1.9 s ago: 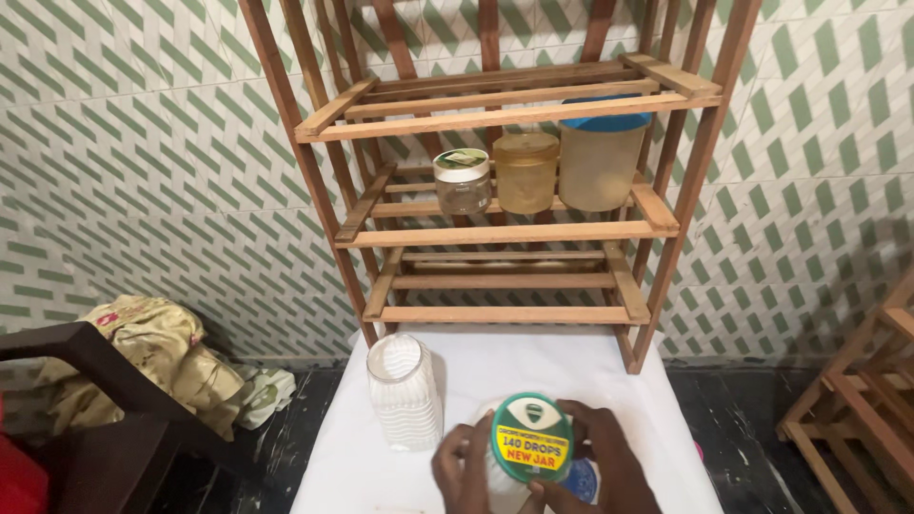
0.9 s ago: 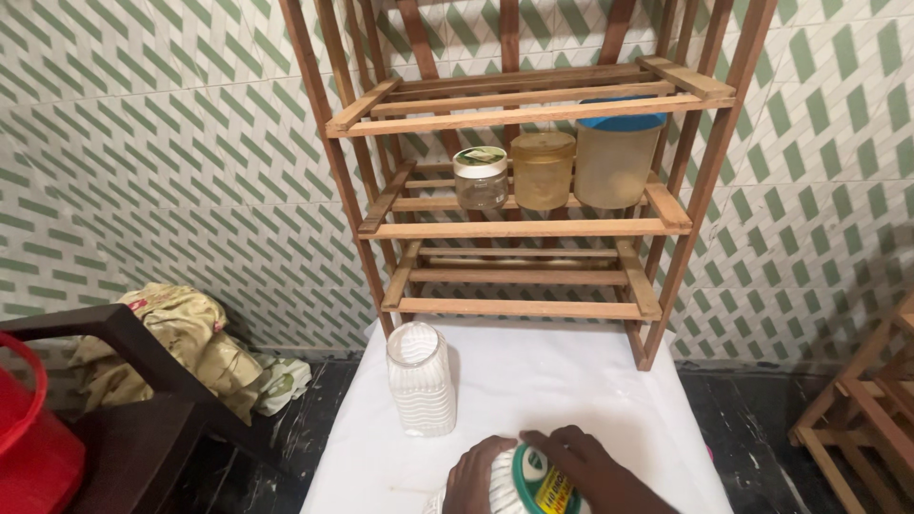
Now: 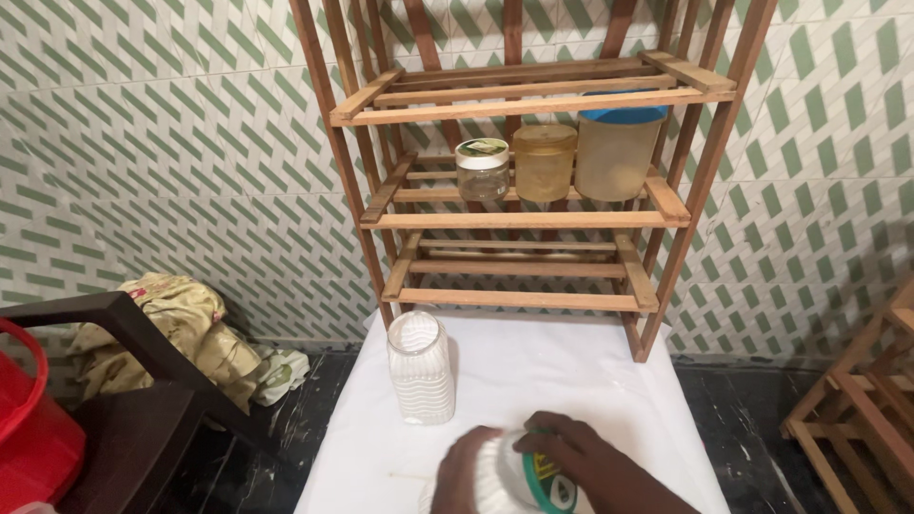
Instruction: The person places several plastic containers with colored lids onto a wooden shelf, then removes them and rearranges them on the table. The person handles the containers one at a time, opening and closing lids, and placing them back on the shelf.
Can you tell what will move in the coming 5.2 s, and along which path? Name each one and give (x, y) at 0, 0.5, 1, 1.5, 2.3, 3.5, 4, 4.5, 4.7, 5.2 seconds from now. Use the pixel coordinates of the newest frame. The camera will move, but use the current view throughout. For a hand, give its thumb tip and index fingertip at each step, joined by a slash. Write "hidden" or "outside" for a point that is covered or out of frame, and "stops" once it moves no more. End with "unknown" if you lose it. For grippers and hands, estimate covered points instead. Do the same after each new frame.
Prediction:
clear ribbed plastic jar: (494, 478) (430, 446) (420, 427) (423, 431) (420, 418) stops
green lid with yellow label: (550, 480) (551, 506) (554, 480) (605, 473) (635, 465) stops
large translucent beige container: (615, 157) (615, 157) (615, 157) (615, 157) (615, 157) (627, 171) (552, 399) (512, 467) (520, 464) (526, 472)
large light blue lid: (623, 109) (623, 109) (623, 109) (623, 109) (623, 109) (646, 111) (570, 337) (558, 465) (565, 466) (562, 472)
left hand: (518, 490)/(490, 430) (449, 470)/(401, 389) (435, 447)/(388, 369) (437, 466)/(367, 403) (554, 433)/(524, 386) (641, 211)/(583, 151) (565, 387)/(511, 335) (527, 475)/(515, 450) (535, 467)/(524, 448) (536, 475)/(523, 449)
right hand: (551, 504)/(526, 437) outside/(553, 459) (552, 502)/(569, 447) (577, 503)/(602, 439) (611, 355)/(623, 322) (627, 171)/(660, 144) (579, 396)/(614, 320) (565, 466)/(570, 426) (570, 459)/(571, 422) (571, 476)/(558, 435)

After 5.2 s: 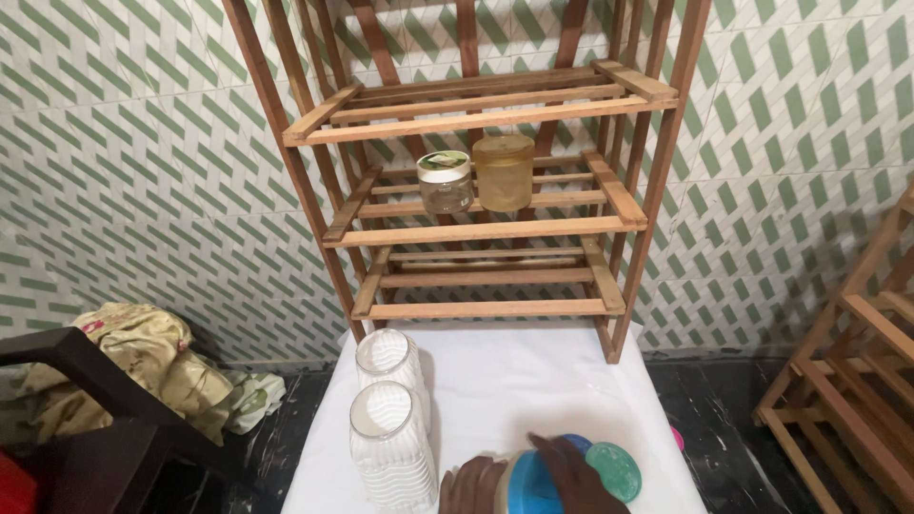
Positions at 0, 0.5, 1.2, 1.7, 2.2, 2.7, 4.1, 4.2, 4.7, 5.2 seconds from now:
large translucent beige container: (500, 485) (500, 494) (487, 462) (475, 425) (461, 401) (454, 389) (455, 381) stops
large light blue lid: (534, 484) (532, 490) outside outside (619, 494) stops
amber plastic container: (504, 183) (504, 183) (504, 183) (504, 183) (504, 183) (504, 183) (501, 174) (502, 175) (508, 232) (501, 480)
amber plastic lid: (503, 147) (503, 147) (503, 147) (503, 147) (503, 147) (503, 147) (500, 138) (502, 140) (510, 208) (526, 477)
left hand: (511, 487)/(496, 462) (507, 491)/(494, 466) (507, 477)/(467, 434) (495, 465)/(437, 430) (480, 449)/(432, 418) (476, 439)/(429, 416) (524, 207)/(471, 170) (527, 207)/(470, 170) (538, 239)/(470, 192) (522, 490)/(491, 457)
right hand: (545, 486)/(530, 445) (549, 481)/(531, 448) outside/(627, 488) (597, 504)/(611, 465) (491, 462)/(503, 409) (484, 451)/(491, 397) (526, 156)/(530, 157) (528, 153)/(527, 156) (549, 223)/(549, 191) (547, 461)/(559, 400)

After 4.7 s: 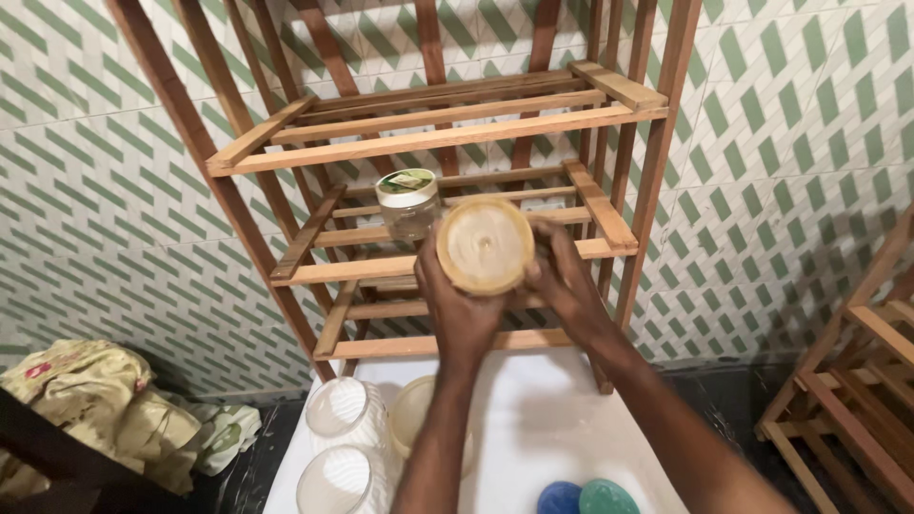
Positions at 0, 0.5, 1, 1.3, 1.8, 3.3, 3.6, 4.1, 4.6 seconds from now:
amber plastic container: (483, 274) outside outside outside outside outside outside outside outside
amber plastic lid: (484, 246) outside outside outside (526, 500) (543, 493) (525, 512) outside outside
left hand: (519, 280)/(438, 230) outside outside outside outside/(509, 485) outside/(479, 474) (464, 510)/(492, 479) (465, 503)/(509, 495) (473, 501)/(513, 492)
right hand: (528, 266)/(529, 224) outside/(551, 464) outside/(544, 495) outside/(543, 496) outside/(534, 459) (528, 492)/(541, 452) outside/(525, 457) outside/(534, 475) outside/(524, 497)

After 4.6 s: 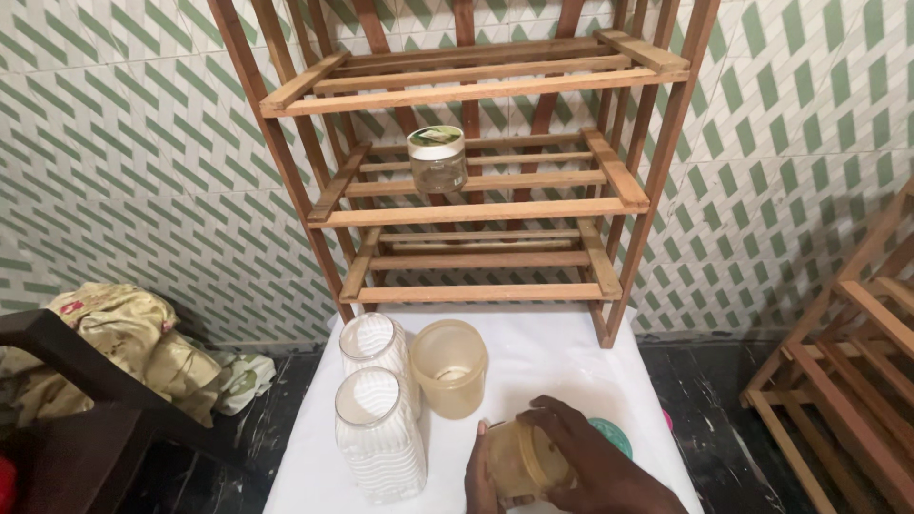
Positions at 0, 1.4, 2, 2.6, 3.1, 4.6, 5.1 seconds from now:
amber plastic container: (511, 461) (502, 443) (480, 435) (454, 445) stops
amber plastic lid: (543, 454) (598, 413) (615, 418) stops
small clear jar: (438, 171) (438, 171) (438, 171) (438, 171) (438, 171) (504, 332) (522, 438)
white lid with green label: (436, 140) (436, 140) (436, 140) (436, 140) (436, 140) (509, 292) (540, 430)
left hand: (482, 431)/(517, 428) (445, 448)/(489, 431) (450, 461)/(475, 447) (479, 486)/(435, 457) (474, 337)/(423, 291) (532, 333)/(470, 284) (534, 457)/(518, 396)
right hand: (545, 497)/(530, 417) (566, 463)/(593, 402) (479, 471)/(502, 398) (470, 486)/(485, 410) (505, 306)/(517, 272) (534, 355)/(533, 293) (528, 434)/(542, 409)

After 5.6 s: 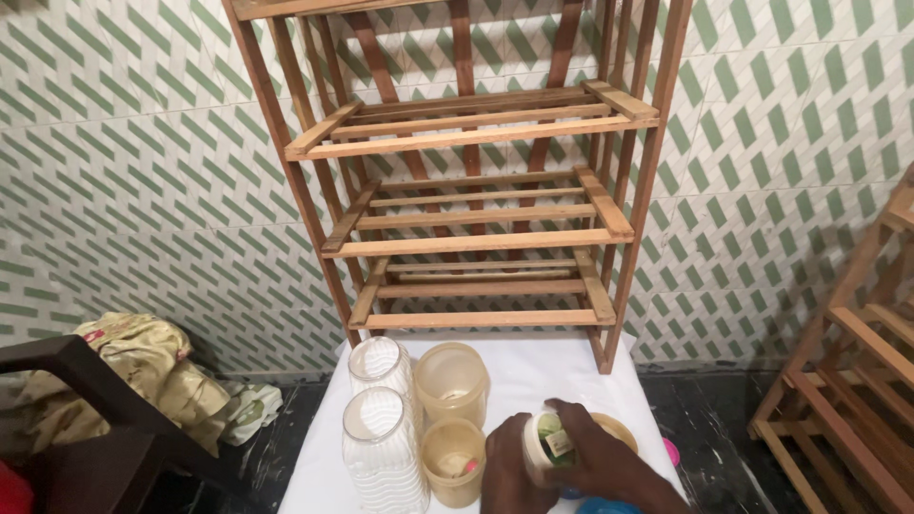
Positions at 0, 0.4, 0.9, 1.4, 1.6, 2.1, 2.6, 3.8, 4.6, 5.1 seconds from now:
clear ribbed plastic jar: (384, 453) (384, 453) (384, 453) (384, 453) (384, 453) (384, 453) (384, 453) (384, 453) (368, 447) (374, 510)
small dark blue lid: (562, 472) (562, 472) (562, 472) (562, 472) (562, 472) (562, 472) (562, 472) (562, 472) (552, 467) outside
small clear jar: (526, 457) (525, 455) (524, 476) (528, 471) (525, 468) (517, 455) (509, 425) (498, 413) stops
white lid with green label: (548, 443) (546, 445) (548, 470) (553, 461) (569, 431) (543, 418) (547, 409) stops
left hand: (556, 469)/(529, 416) (555, 467)/(535, 420) (562, 469)/(544, 438) (554, 476)/(533, 436) (546, 477)/(523, 435) (528, 490)/(493, 451) (525, 474)/(483, 435) (538, 498)/(514, 460) (402, 456)/(319, 434) outside/(317, 501)
right hand: (542, 471)/(545, 406) (551, 482)/(543, 413) (556, 500)/(537, 428) (566, 499)/(535, 434) (566, 472)/(564, 403) (544, 432)/(553, 401) (533, 459)/(536, 421) (609, 493)/(617, 450) (557, 498)/(552, 448) outside

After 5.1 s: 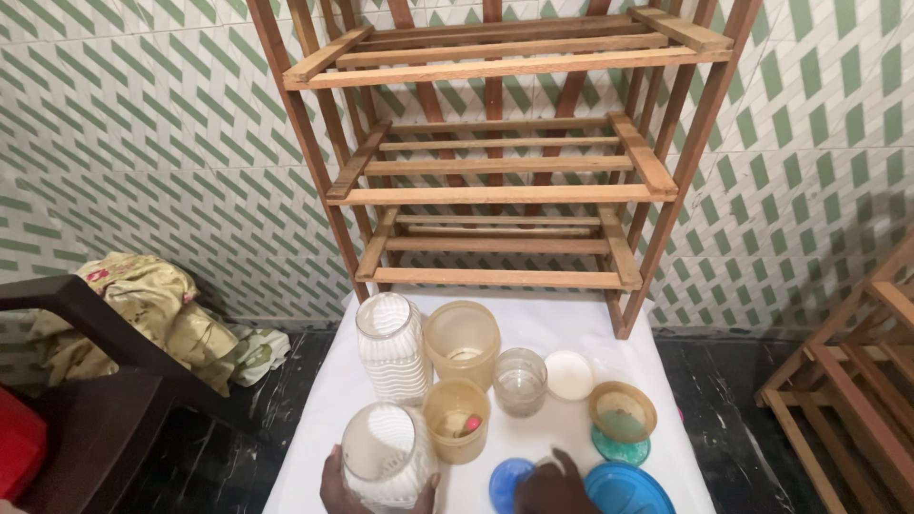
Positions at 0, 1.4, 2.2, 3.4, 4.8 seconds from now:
clear ribbed plastic jar: (388, 464) (508, 454) (561, 405) (553, 418) (555, 438)
small dark blue lid: (513, 485) (561, 434) (590, 356) (576, 374) (591, 421)
left hand: (428, 470)/(330, 454) (526, 503)/(469, 406) (590, 431)/(534, 354) (582, 442)/(522, 359) (590, 494)/(534, 387)
right hand: (535, 491)/(526, 480) (562, 476)/(553, 375) (573, 377)/(566, 339) (568, 411)/(565, 341) (575, 462)/(581, 370)

